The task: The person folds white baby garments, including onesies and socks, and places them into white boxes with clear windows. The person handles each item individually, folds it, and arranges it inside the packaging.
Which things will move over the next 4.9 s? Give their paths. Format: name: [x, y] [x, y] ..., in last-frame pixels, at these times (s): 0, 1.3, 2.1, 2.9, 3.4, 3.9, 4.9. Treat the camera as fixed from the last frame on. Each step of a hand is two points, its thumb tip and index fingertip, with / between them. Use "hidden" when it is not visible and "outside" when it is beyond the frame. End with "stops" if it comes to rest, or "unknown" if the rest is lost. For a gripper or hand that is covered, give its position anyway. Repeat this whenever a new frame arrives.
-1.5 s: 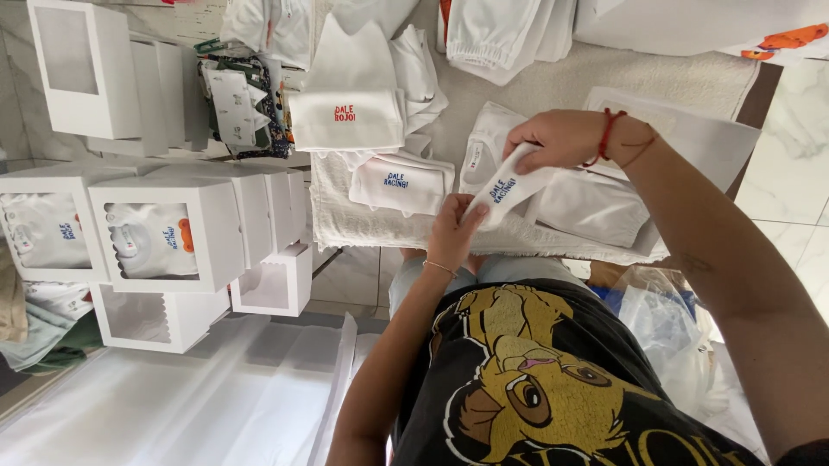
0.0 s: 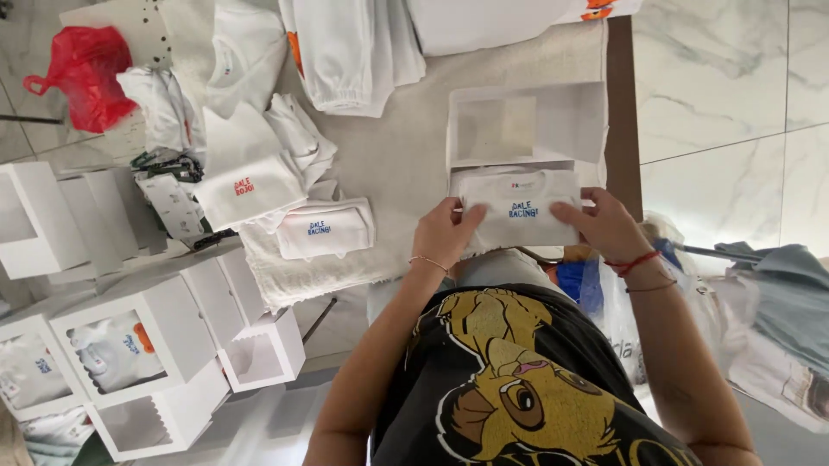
white window box: [525, 158] [516, 160] [587, 71] stops
folded white garment with blue lettering: [521, 208] [577, 71] stops
white window box: [35, 217] [35, 217] [35, 217] [35, 217] [35, 217] [35, 217] [216, 215]
left hand: [492, 210]/[473, 211] [476, 136]/[462, 100] [473, 234]/[451, 191] [496, 185]/[489, 154] [291, 243]/[288, 229] [232, 219]/[226, 204] [162, 292]/[44, 230]
right hand: [560, 206]/[576, 198] [597, 137]/[621, 78] [577, 241]/[594, 197] [652, 127]/[668, 105] [361, 203]/[347, 190] [275, 191]/[260, 175] [188, 224]/[178, 207]

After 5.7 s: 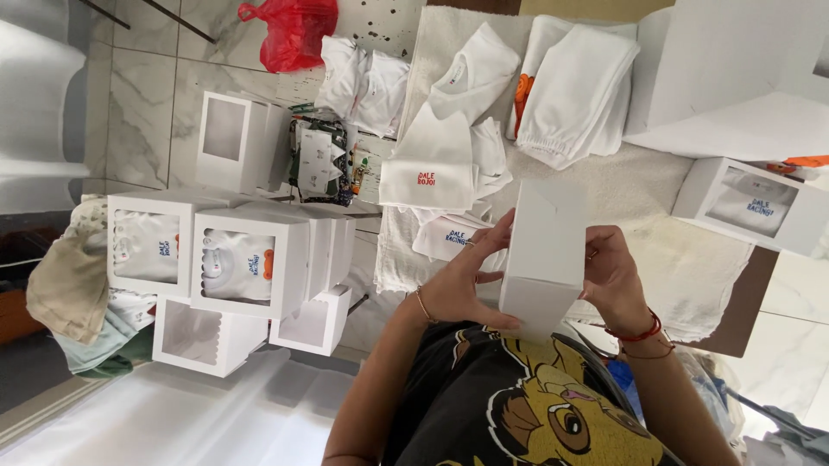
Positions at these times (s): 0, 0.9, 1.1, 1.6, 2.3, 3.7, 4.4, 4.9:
white window box: [544, 256] [595, 261] [598, 244] [612, 228] [581, 233] stops
bunch of white baby hats with red lettering: [429, 163] [429, 163] [429, 163] [429, 163] [429, 163] [428, 152] [435, 168] [379, 89]
folded white onesie: [490, 155] [490, 155] [490, 155] [490, 155] [490, 155] [490, 155] [485, 150] [448, 170]
left hand: [520, 333]/[512, 209] [562, 274]/[487, 218] [568, 272]/[507, 232] [508, 253]/[509, 212] [542, 149]/[564, 124] [435, 196]/[448, 161] [440, 158]/[440, 154] [392, 102]/[392, 79]
right hand: [574, 290]/[584, 237] [606, 338]/[629, 295] [613, 314]/[666, 284] [594, 295]/[577, 291] [594, 293]/[600, 275] [479, 224]/[479, 208] [473, 156]/[467, 171] [470, 181]/[472, 181]

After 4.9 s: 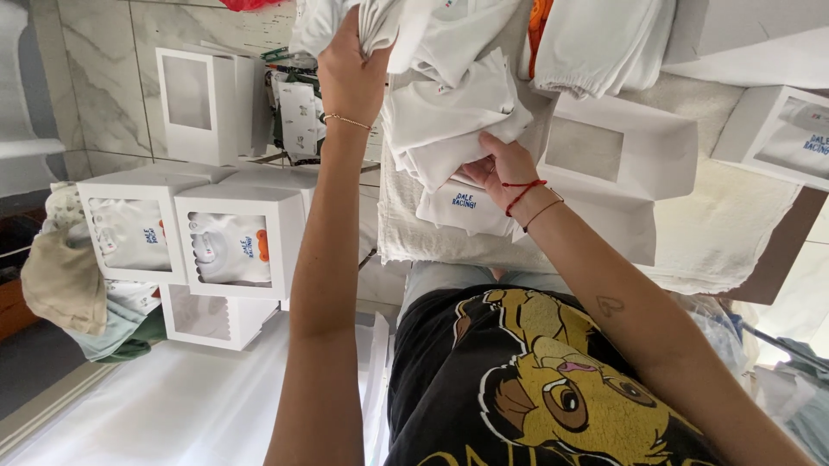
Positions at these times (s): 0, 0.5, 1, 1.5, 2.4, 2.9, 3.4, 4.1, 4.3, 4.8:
bunch of white baby hats with red lettering: [363, 23] [438, 50] outside [432, 6] stops
white baby pants: [586, 45] [586, 45] [586, 45] [603, 13] [614, 39] [645, 98] [686, 173] [709, 119] [739, 138] [782, 128]
folded white onesie: [453, 119] [479, 117] [459, 117] [459, 114] [445, 126] stops
left hand: [381, 43]/[377, 11] [432, 99]/[459, 59] [408, 12]/outside [444, 126]/[463, 104] [628, 117]/[592, 52] [657, 171]/[693, 140] [742, 172]/[779, 160] [737, 290]/[790, 160] [764, 210]/[815, 105] [719, 202]/[721, 160]
right hand: [481, 134]/[483, 133] [475, 115]/[477, 136] [471, 124]/[476, 127] [558, 77]/[564, 48] [621, 80]/[640, 46] [688, 180]/[730, 168] [730, 216]/[788, 171] outside outside outside

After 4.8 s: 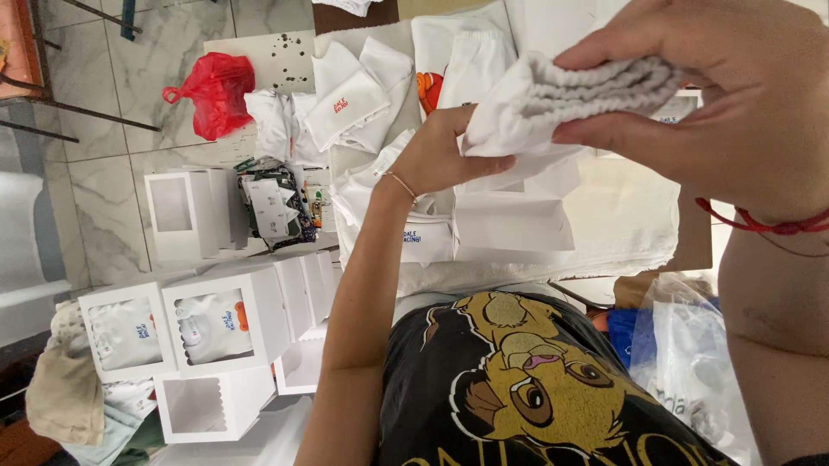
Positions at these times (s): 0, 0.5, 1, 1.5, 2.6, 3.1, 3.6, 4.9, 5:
white window box: [516, 201] [516, 201] [516, 201] [516, 201] [516, 201] [526, 205] [525, 203] [484, 204] [484, 204]
white baby pants: [544, 110] [510, 126] [524, 167] [514, 232] [561, 241] [516, 229] [516, 225] [393, 234] [393, 234]
folded white onesie: [369, 181] [369, 181] [369, 181] [369, 181] [369, 181] [369, 181] [369, 181] [350, 187] [340, 186]
left hand: [510, 162]/[503, 137] [475, 137]/[484, 147] [472, 182]/[470, 169] [491, 277]/[496, 242] [512, 263]/[492, 263] [474, 248]/[484, 221] [483, 243]/[486, 236] [356, 216]/[354, 220] [349, 222]/[352, 225]
right hand: [549, 126]/[569, 53] [552, 205]/[556, 196] [544, 201]/[543, 166] [533, 249]/[540, 233] [556, 262]/[559, 255] [520, 246]/[520, 228] [528, 243]/[527, 242] [411, 165]/[409, 143] [411, 154]/[401, 136]

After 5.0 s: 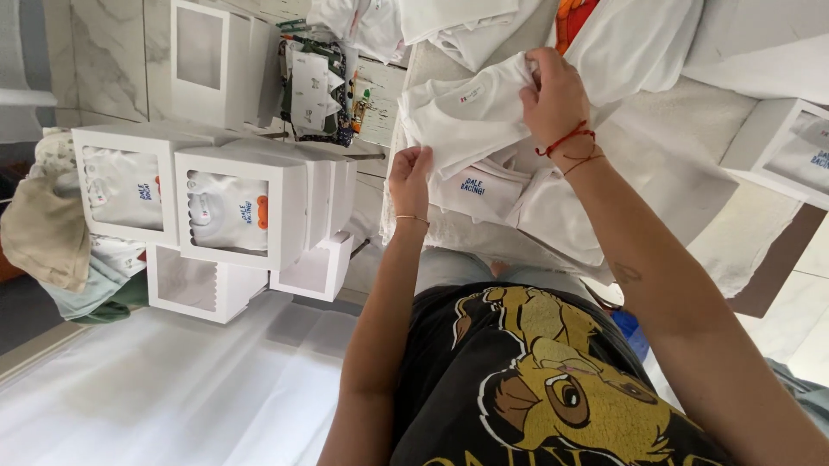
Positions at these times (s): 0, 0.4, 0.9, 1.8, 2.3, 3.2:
folded white onesie: [469, 114] [458, 120] [458, 120] [458, 120] [454, 99] [464, 99]
white baby hat with blue lettering: [475, 190] [470, 190] [458, 210] [459, 89] [465, 138] [464, 141]
left hand: [425, 150]/[425, 154] [448, 190]/[429, 181] [436, 237]/[427, 213] [416, 105]/[407, 110] [432, 154]/[435, 135] [444, 154]/[443, 118]
right hand: [528, 91]/[529, 63] [505, 189]/[508, 179] [500, 202]/[506, 188] [505, 87]/[504, 82] [511, 126]/[506, 139] [489, 127]/[494, 111]

